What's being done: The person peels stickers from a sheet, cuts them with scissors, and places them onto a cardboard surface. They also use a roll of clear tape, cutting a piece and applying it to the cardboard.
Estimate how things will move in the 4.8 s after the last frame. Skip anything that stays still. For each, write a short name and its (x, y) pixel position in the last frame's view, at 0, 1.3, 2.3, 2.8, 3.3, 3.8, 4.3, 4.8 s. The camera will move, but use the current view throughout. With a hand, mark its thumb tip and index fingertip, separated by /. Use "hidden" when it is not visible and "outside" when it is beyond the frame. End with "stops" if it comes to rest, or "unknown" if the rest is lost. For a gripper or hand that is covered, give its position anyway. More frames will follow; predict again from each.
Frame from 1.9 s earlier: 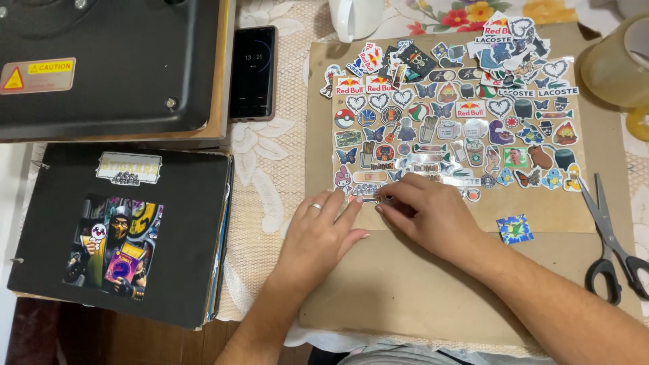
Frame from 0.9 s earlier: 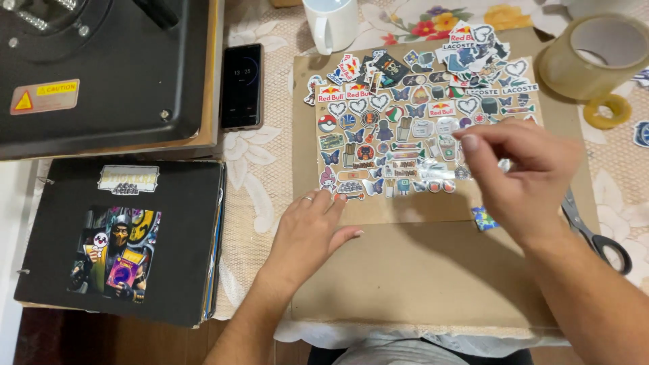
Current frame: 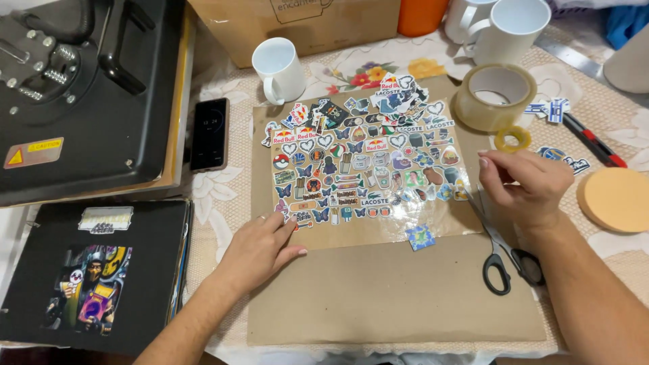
strip of clear tape: hidden (275, 74) (264, 76) (389, 223) (379, 250) (368, 252) (366, 255) (358, 260)
left hand: (306, 251)/(291, 228) (271, 94)/(259, 71) (267, 97)/(253, 72) (353, 250)/(351, 253) (366, 266)/(362, 271) (356, 259)/(356, 270) (355, 261)/(354, 264) (350, 261)/(352, 265)
right hand: (489, 155)/(484, 158) (278, 69)/(281, 65) (268, 73)/(268, 70) (398, 223)/(395, 222) (401, 254)/(396, 250) (404, 253)/(397, 236) (401, 256)/(390, 241) (411, 212)/(403, 205)

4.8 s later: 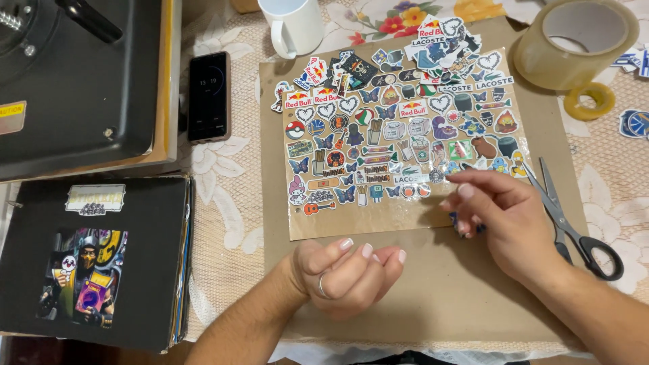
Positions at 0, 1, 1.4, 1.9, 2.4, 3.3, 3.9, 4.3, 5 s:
strip of clear tape: (405, 250) (421, 232) (418, 224) (417, 223) (419, 223) (416, 219) (413, 216) (414, 200) (413, 215)
left hand: (394, 251)/(398, 258) (399, 233)/(395, 231) (396, 225)/(392, 194) (398, 223)/(400, 209) (396, 226)/(401, 217) (400, 223)/(401, 209) (399, 220)/(390, 176) (393, 208)/(395, 202) (404, 221)/(400, 193)
right hand: (461, 188)/(448, 179) (444, 225)/(442, 228) (437, 229)/(439, 222) (435, 225)/(439, 221) (454, 227)/(446, 224) (430, 225)/(435, 221) (431, 216)/(429, 219) (444, 200)/(432, 185) (424, 220)/(420, 216)

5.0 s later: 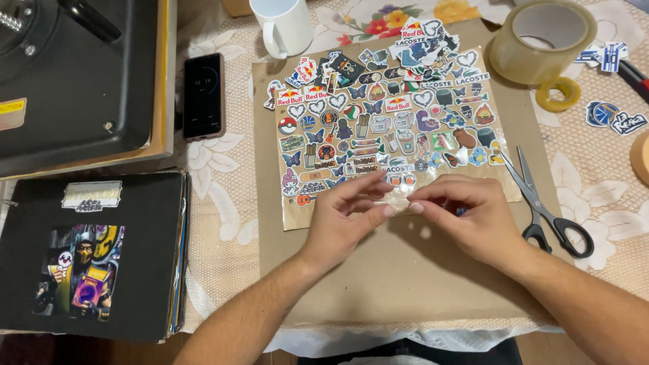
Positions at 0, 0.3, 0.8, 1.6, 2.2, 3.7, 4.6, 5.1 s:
black-handled scissors: (537, 208) (537, 208) (537, 208) (537, 208) (537, 208) (454, 269) (440, 251) (434, 231)
strip of clear tape: (400, 202) (401, 203) (402, 187) (404, 210) (410, 221) (428, 217) (423, 208) (409, 196)
left hand: (391, 208)/(387, 182) (394, 208)/(393, 195) (368, 185)/(391, 187) (386, 214)/(389, 203) (392, 225)/(396, 216) (402, 228)/(394, 219) (393, 215)/(392, 208) (414, 211)/(408, 205)
right hand: (409, 206)/(406, 202) (411, 206)/(406, 202) (466, 190)/(464, 172) (424, 214)/(420, 212) (423, 231)/(428, 218) (430, 319)/(444, 276) (409, 274)/(425, 259) (434, 240)/(439, 229)

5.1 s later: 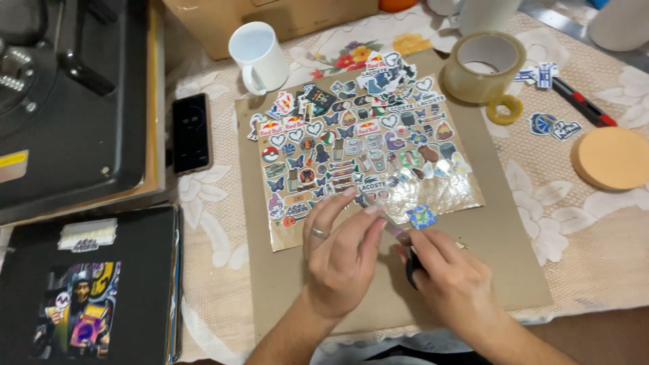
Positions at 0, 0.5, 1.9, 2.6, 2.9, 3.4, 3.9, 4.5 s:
black-handled scissors: (401, 236) (431, 231) hidden (529, 193) stops
dark blue cat sticker: hidden hidden (382, 74) (360, 173) (357, 200) (360, 211) (362, 217) (383, 233)
teal square sticker: hidden hidden (372, 82) (347, 177) hidden hidden hidden (374, 244)
left hand: (380, 221)/(372, 215) (363, 222)/(349, 199) (301, 186)/(278, 167) (321, 194)/(253, 153) (345, 202)/(307, 154) (348, 206)/(301, 161) (345, 207)/(284, 163) (375, 231)/(348, 175)
right hand: (406, 245)/(409, 235) (426, 252)/(434, 228) (378, 81)/(386, 69) (367, 176)/(366, 160) (370, 204)/(369, 194) (380, 211)/(377, 219) (386, 221)/(383, 225) (406, 239)/(397, 231)

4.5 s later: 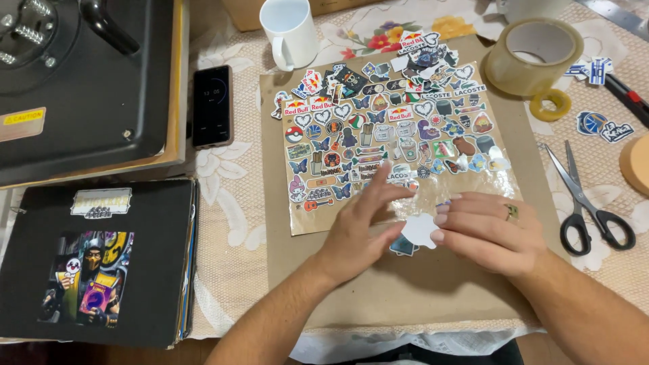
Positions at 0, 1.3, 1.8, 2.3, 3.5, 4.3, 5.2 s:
dark blue cat sticker: (420, 230) (412, 236) (400, 225) (339, 219) (299, 223) (299, 224) (306, 226)
left hand: (404, 227)/(385, 165) (401, 246)/(387, 251) (390, 226)/(330, 166) (332, 219)/(273, 138) (324, 275)/(278, 233) (327, 274)/(286, 236) (315, 257)/(289, 212)
right hand: (446, 238)/(438, 229) (425, 250)/(421, 237) (404, 239)/(413, 233) (364, 219)/(359, 202) (311, 218)/(321, 203) (312, 220)/(315, 206) (563, 212)/(562, 188)

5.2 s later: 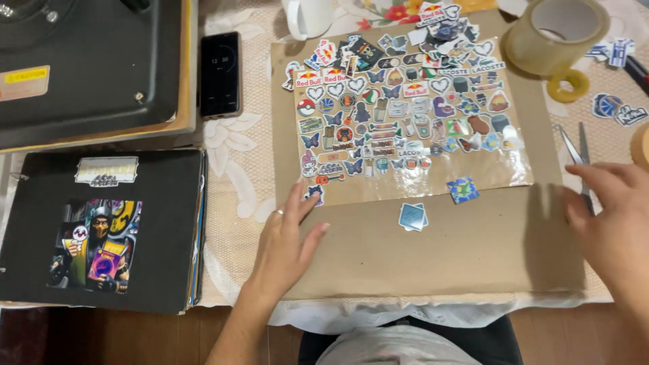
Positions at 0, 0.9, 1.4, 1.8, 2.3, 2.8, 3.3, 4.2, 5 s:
black-handled scissors: (582, 167) (529, 272) (496, 270) (497, 258) (480, 235) (594, 194) stops
teal square sticker: (413, 216) (413, 216) (413, 216) (413, 216) (413, 216) (413, 216) (413, 218) (412, 222) (440, 240)
left hand: (325, 227)/(300, 182) (437, 222)/(435, 217) (455, 223)/(451, 218) (447, 223)/(442, 212) (445, 198)/(444, 182) (357, 208)/(335, 184) (330, 233)/(306, 210) (408, 227)/(379, 179) (387, 220)/(361, 175)
right hand: (570, 190)/(572, 165) (489, 319)/(500, 275) (454, 303)/(467, 277) (453, 282)/(475, 275) (484, 242)/(478, 232) (590, 224)/(603, 185) (423, 232)/(405, 206) (427, 232)/(418, 223) (465, 266)/(459, 256)

